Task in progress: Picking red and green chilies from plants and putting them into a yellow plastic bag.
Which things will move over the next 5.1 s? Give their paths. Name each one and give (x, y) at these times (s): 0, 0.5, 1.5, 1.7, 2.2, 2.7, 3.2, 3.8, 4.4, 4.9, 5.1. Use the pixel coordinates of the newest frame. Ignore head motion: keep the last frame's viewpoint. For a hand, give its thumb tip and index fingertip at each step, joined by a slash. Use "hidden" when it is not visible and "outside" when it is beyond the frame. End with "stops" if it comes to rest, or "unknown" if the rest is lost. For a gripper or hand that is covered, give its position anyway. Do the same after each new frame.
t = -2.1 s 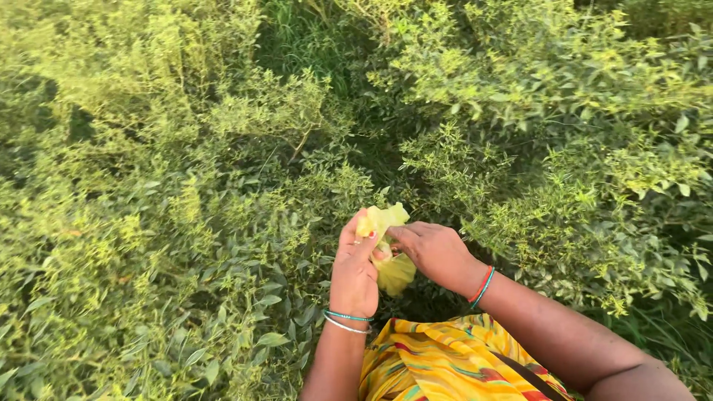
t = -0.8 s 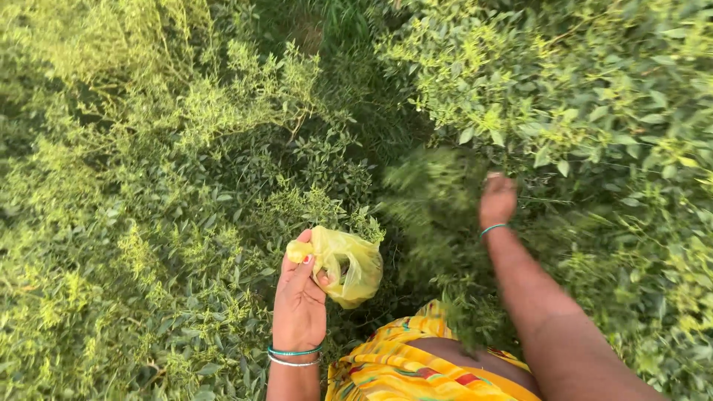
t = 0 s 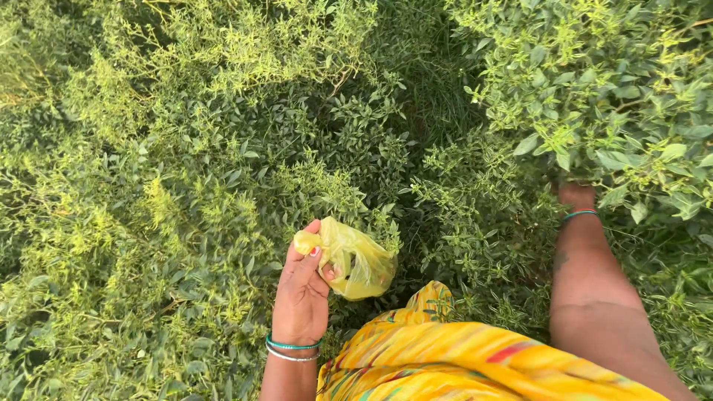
yellow plastic bag: (353, 258) (339, 273) (308, 320) (307, 318) (322, 299) (327, 266) (331, 247) (330, 245) (323, 255) (335, 243) (343, 239)
left hand: (314, 248)/(319, 221) (302, 261)/(312, 228) (279, 299)/(291, 270) (277, 297)/(289, 269) (290, 279)/(300, 252) (291, 253)/(300, 225) (296, 238)/(302, 212) (296, 239)/(299, 215) (293, 251)/(295, 230) (306, 234)/(311, 212) (314, 229)/(320, 208)
right hand: (556, 189)/(561, 179) (569, 165)/(561, 174) (317, 318)/(313, 294) (317, 320)/(310, 297) (348, 284)/(345, 269) (546, 162)/(557, 169) (527, 159)/(523, 153) (556, 152)/(545, 147) (570, 162)/(550, 157) (576, 170)/(551, 161) (556, 152)/(538, 153)

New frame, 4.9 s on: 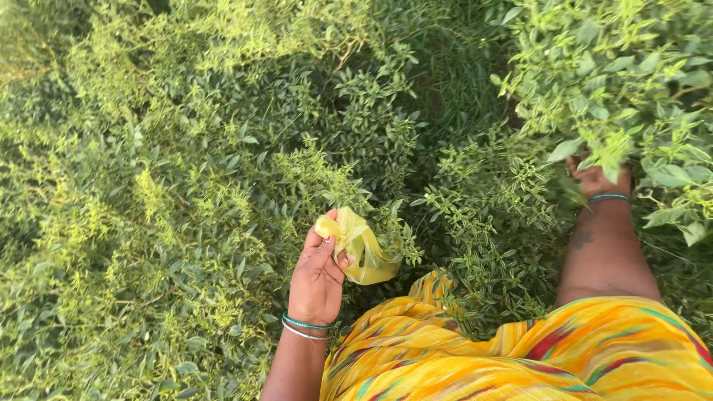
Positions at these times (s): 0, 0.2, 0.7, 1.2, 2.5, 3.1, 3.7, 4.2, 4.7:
yellow plastic bag: (360, 246) (368, 241) (372, 240) (377, 265) (357, 323) (349, 326) (350, 336) (335, 330) (305, 323)
left hand: (329, 236)/(334, 211) (338, 231)/(344, 207) (343, 230)/(350, 204) (347, 251)/(357, 221) (324, 323)/(335, 292) (321, 330)/(330, 298) (332, 329)/(340, 299) (305, 325)/(312, 293) (265, 332)/(268, 300)
right hand: (627, 158)/(598, 147) (605, 139)/(583, 139) (594, 144)/(584, 149) (567, 198)/(564, 168) (414, 295)/(404, 284) (373, 330)/(366, 321) (362, 343)/(353, 317) (423, 316)/(412, 295) (397, 256)/(416, 219)

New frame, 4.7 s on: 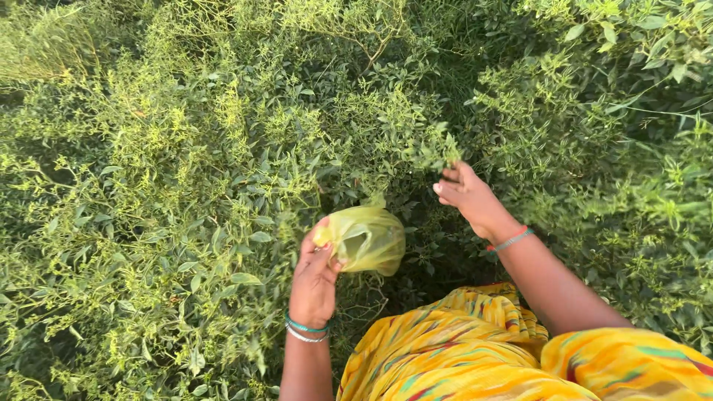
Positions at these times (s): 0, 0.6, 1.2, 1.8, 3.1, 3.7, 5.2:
yellow plastic bag: (364, 238) (313, 259) (304, 266) (311, 265) (330, 275) (342, 269) (345, 270)
long pale green chili branch: (173, 256) (136, 266) (119, 282) (102, 269) (137, 255) (175, 237) (127, 219)
left hand: (328, 245)/(328, 221) (253, 275)/(232, 254) (232, 284)/(227, 272) (247, 282)/(234, 264) (272, 299)/(271, 288) (288, 293)/(279, 280) (291, 279)/(293, 269)
right hand: (438, 186)/(447, 163) (430, 155)/(426, 146) (397, 204)/(396, 191) (407, 172)/(405, 141) (279, 198)/(264, 181) (345, 165)/(336, 143) (293, 182)/(280, 165)

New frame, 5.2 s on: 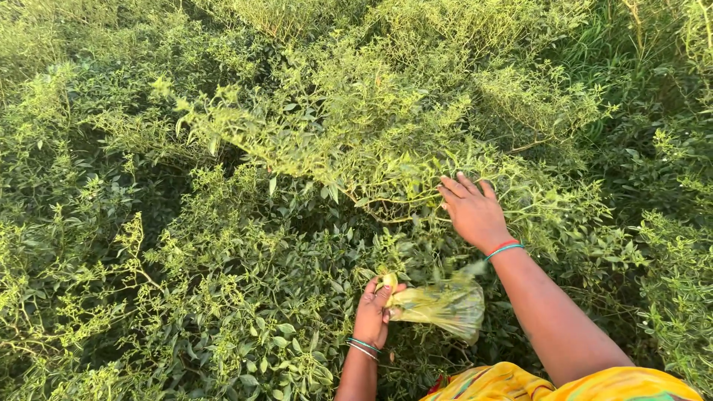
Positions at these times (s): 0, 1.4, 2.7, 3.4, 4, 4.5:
yellow plastic bag: (440, 305) (424, 296) (464, 319) (475, 324) stops
long pale green chili branch: (356, 156) (364, 110) (420, 138) (499, 146) (511, 158) (505, 158)
left hand: (386, 284)/(389, 277) (408, 283)/(409, 275) (425, 296)/(425, 288) (437, 298)/(436, 288) stops
right hand: (447, 205)/(442, 186) (338, 153)/(316, 136) (423, 188)/(415, 180) (480, 187)/(481, 182) (488, 196)/(487, 195) (476, 196)/(476, 194)

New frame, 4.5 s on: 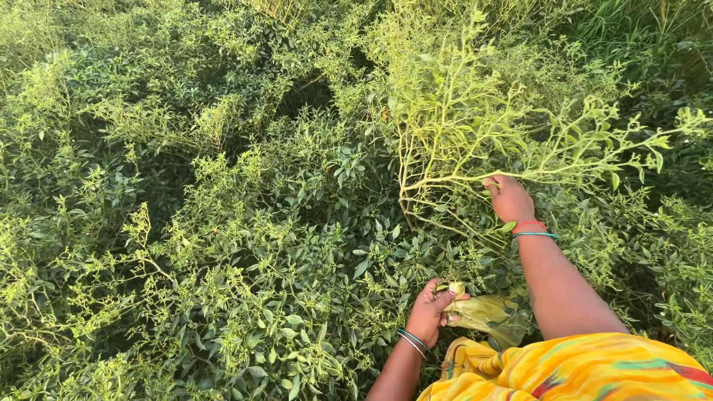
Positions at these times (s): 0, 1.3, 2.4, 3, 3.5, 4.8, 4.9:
yellow plastic bag: (490, 314) (468, 291) (521, 221) outside (631, 208) (413, 189) (408, 187)
long pale green chili branch: (518, 143) (356, 172) hidden hidden hidden hidden hidden
left hand: (451, 290)/(446, 277) (434, 264)/(411, 254) (487, 214)/(480, 191) outside (644, 193)/(636, 184) (388, 180)/(380, 163) (383, 177)/(375, 161)
right hand: (487, 183)/(488, 180) (573, 234)/(562, 219) (578, 206)/(567, 203) (576, 246)/(564, 241) (591, 286)/(587, 294) (558, 283)/(553, 276) (547, 283)/(543, 276)

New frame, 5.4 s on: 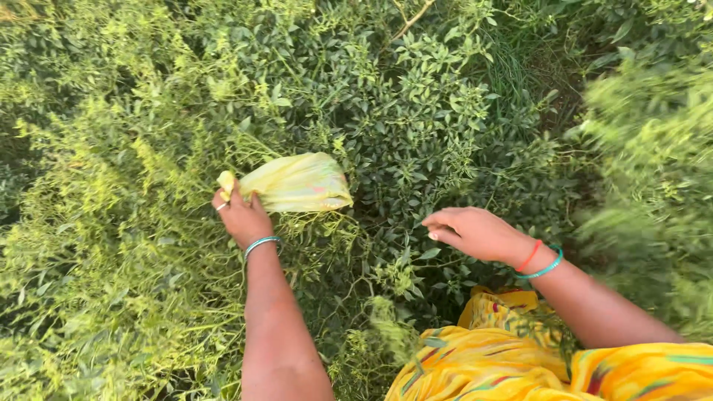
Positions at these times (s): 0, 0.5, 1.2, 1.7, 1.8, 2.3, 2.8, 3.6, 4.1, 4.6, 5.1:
yellow plastic bag: (296, 184) (296, 182) (301, 188) (306, 190) (309, 187) (326, 196) (331, 218) (327, 231) (322, 239) (338, 235) (410, 213)
left hand: (253, 195)/(235, 183) (251, 186)/(236, 171) (256, 189)/(241, 164) (259, 193)/(246, 167) (261, 192)/(248, 165) (276, 206)/(262, 188) (285, 232)/(271, 227) (280, 252)/(266, 233) (273, 260)/(258, 239) (290, 256)/(280, 236) (366, 219)/(360, 201)
right hand: (431, 235)/(426, 224) (374, 225)/(372, 221) (380, 241)/(378, 241) (393, 243)/(390, 238) (393, 243)/(389, 239) (404, 218)/(402, 205) (534, 152)/(545, 142) (460, 101)/(483, 110) (450, 102)/(447, 108) (394, 175)/(406, 135) (402, 181)/(400, 173)

